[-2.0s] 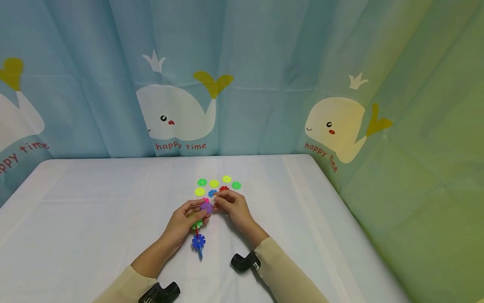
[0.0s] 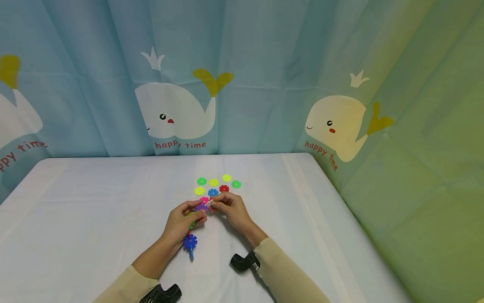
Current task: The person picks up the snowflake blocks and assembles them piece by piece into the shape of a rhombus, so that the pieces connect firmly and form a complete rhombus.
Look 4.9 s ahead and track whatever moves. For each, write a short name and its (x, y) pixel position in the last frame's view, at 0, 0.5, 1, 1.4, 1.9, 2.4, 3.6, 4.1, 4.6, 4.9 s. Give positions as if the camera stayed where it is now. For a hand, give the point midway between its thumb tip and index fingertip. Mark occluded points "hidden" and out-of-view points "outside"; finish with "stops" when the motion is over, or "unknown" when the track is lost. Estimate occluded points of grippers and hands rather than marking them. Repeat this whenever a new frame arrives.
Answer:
multicolored snowflake block chain: (192, 224) (191, 224) (192, 225) (192, 225) (174, 218) (173, 217) (173, 215) (171, 217) (167, 222) (168, 225)
white snowflake block: (209, 204) (209, 203) (208, 203) (208, 202) (187, 194) (186, 194) (187, 193) (187, 195) (175, 197) (178, 198)
yellow snowflake block: (193, 214) (193, 214) (193, 214) (193, 214) (193, 214) (193, 214) (194, 216) (197, 219) (202, 209) (203, 207)
left hand: (213, 207) (212, 206) (214, 207) (212, 208) (193, 201) (191, 199) (190, 199) (191, 199) (192, 195) (192, 194)
right hand: (221, 203) (220, 203) (219, 201) (219, 200) (217, 203) (210, 209) (203, 217) (205, 220) (211, 207) (212, 205)

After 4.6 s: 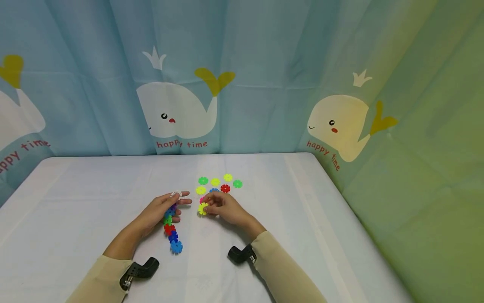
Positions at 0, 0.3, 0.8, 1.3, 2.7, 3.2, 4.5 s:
multicolored snowflake block chain: (168, 221) (169, 224) (169, 224) (169, 225) (178, 221) (178, 222) (180, 224)
white snowflake block: (176, 197) (180, 197) (179, 198) (180, 198) (190, 196) (191, 198) (189, 200)
yellow snowflake block: (203, 209) (204, 207) (204, 206) (204, 205) (197, 186) (195, 188) (193, 192)
right hand: (212, 206) (213, 205) (214, 205) (214, 204) (207, 183) (204, 186) (208, 189)

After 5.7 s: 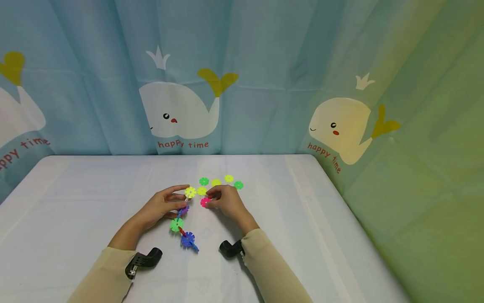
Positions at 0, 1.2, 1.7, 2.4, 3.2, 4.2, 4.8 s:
multicolored snowflake block chain: (177, 225) (178, 225) (179, 225) (187, 222) (187, 222) (188, 224) (191, 226)
white snowflake block: (187, 201) (188, 202) (189, 203) (197, 201) (198, 202) (199, 205) (200, 206)
yellow snowflake block: (191, 192) (191, 194) (193, 194) (202, 193) (202, 194) stops
left hand: (197, 195) (198, 196) (200, 196) (209, 194) (209, 195) (211, 199) (212, 199)

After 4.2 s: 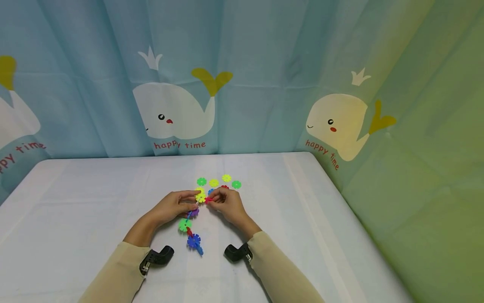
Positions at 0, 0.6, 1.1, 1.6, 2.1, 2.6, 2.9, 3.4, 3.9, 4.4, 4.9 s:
multicolored snowflake block chain: (185, 225) (188, 227) (186, 227) (185, 228) (185, 229) (183, 229) (178, 229) (167, 228) stops
white snowflake block: (197, 205) (197, 206) (196, 207) (196, 207) (196, 208) (194, 208) (189, 207) (177, 206) stops
yellow snowflake block: (200, 197) (200, 198) (199, 198) (200, 199) (199, 199) (197, 201) (192, 200) (180, 198) stops
pink snowflake block: (209, 199) (209, 198) (208, 198) (209, 200) (208, 202) (205, 203) (200, 202) (189, 200) stops
left hand: (209, 199) (209, 199) (208, 199) (208, 199) (208, 199) (206, 200) (201, 200) (189, 197) stops
right hand: (217, 202) (216, 201) (215, 201) (215, 202) (230, 192) (249, 183) (247, 184) (219, 189) (208, 191) stops

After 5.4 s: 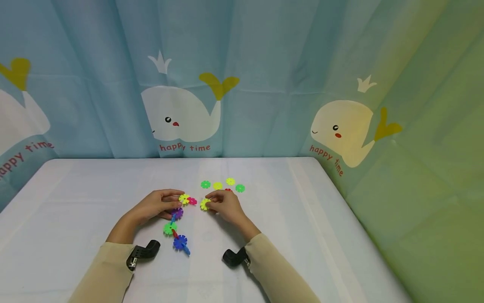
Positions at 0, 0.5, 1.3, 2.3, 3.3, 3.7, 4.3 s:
left hand: (192, 198) (193, 197) (196, 199) (203, 195) stops

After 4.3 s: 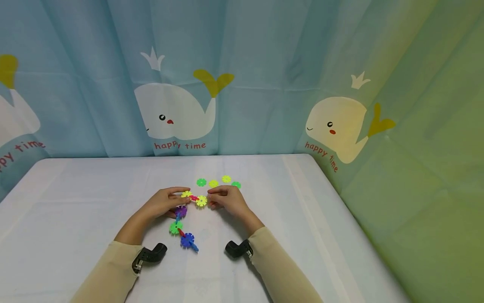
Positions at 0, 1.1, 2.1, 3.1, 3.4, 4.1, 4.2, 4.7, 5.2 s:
green snowflake block: (236, 184) (235, 185) (237, 186) (223, 195) (215, 198) (211, 199) stops
right hand: (217, 195) (247, 183) (248, 184) (234, 196) (227, 198) (224, 200) stops

